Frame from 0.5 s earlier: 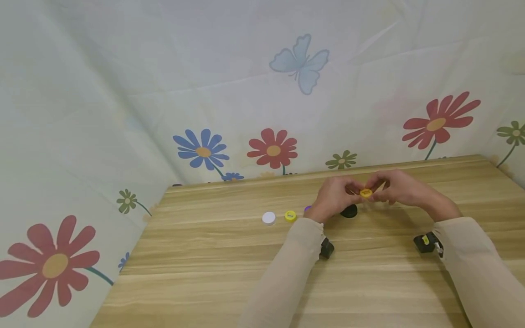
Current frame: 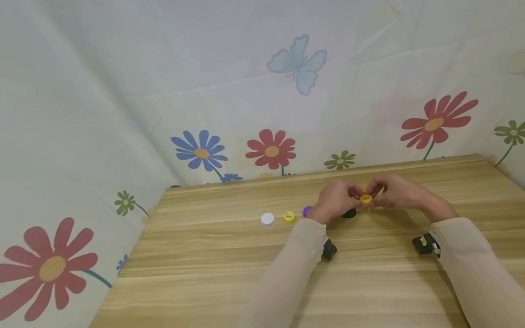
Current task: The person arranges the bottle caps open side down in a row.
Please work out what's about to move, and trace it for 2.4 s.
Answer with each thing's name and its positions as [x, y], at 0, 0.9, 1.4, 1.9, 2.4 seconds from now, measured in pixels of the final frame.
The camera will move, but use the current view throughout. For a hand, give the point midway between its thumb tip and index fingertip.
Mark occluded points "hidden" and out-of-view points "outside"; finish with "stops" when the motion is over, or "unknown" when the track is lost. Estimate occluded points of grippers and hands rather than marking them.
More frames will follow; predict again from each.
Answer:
left hand: [356, 199] [357, 203] [356, 204] [357, 203] [345, 192]
right hand: [360, 199] [359, 203] [360, 205] [359, 204] [354, 189]

